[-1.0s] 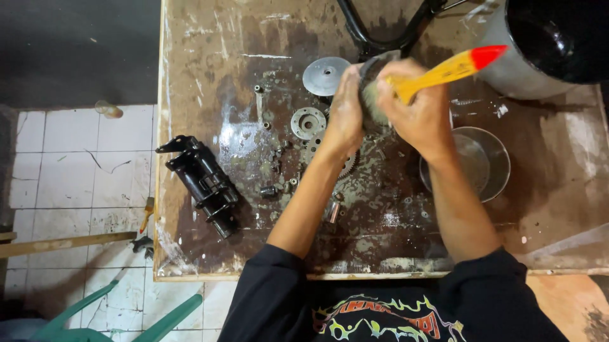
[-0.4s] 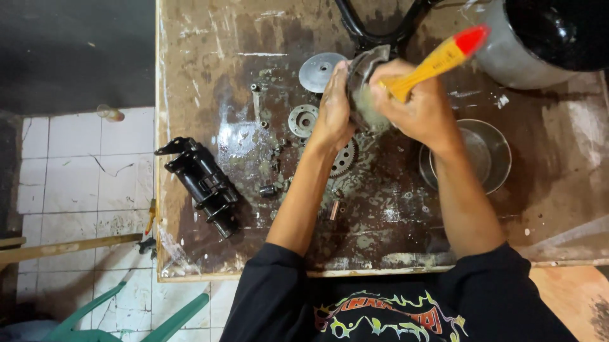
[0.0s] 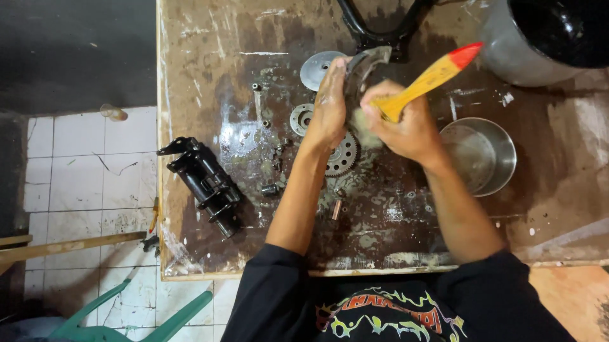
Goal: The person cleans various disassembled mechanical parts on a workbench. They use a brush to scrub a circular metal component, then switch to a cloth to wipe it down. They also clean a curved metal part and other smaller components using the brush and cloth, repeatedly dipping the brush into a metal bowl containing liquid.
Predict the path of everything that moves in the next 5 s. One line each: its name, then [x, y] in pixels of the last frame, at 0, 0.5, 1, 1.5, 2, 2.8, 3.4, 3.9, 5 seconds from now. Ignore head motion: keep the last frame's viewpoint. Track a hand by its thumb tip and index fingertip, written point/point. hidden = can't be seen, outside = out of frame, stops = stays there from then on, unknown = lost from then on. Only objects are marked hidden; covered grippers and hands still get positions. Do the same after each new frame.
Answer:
yellow paintbrush with red tip: [416, 89] [447, 71] [458, 53] [504, 55] [510, 63] [453, 77] [475, 144] [502, 144] [480, 61]
curved grey metal brake shoe: [357, 76] [358, 74] [355, 72] [359, 73] [364, 80] [343, 74] [334, 80] [337, 71] [363, 72]
left hand: [341, 63]/[364, 70] [341, 63]/[362, 70] [338, 67]/[352, 75] [342, 63]/[355, 84] [349, 71]/[361, 85] [324, 65]/[338, 83] [313, 54]/[342, 56] [326, 57]/[347, 56] [343, 69]/[351, 107]
right hand: [375, 102]/[376, 98] [391, 65]/[393, 66] [405, 44]/[407, 43] [427, 39]/[431, 40] [437, 51]/[442, 48] [401, 87]/[401, 84] [449, 148]/[454, 140] [465, 141]/[470, 135] [418, 44]/[427, 29]

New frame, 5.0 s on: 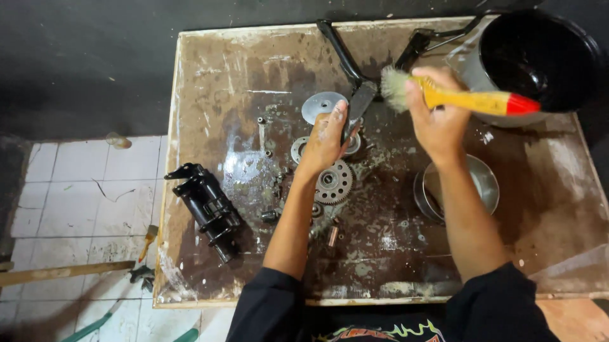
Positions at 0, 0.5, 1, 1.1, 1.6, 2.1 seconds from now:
yellow paintbrush with red tip: [457, 99] [451, 74] [449, 90] [453, 90] [421, 103] [416, 102]
curved grey metal brake shoe: [358, 106] [369, 104] [348, 116] [347, 114] [335, 115] [347, 128]
left hand: [340, 103]/[347, 137] [362, 115]/[352, 127] [353, 117]/[344, 113] [350, 116]/[331, 97] [344, 102]/[340, 94] [353, 109]/[362, 102]
right hand: [404, 84]/[411, 72] [397, 78]/[401, 75] [412, 85]/[405, 87] [424, 84]/[411, 87] [379, 115]/[381, 107] [379, 115]/[378, 112]

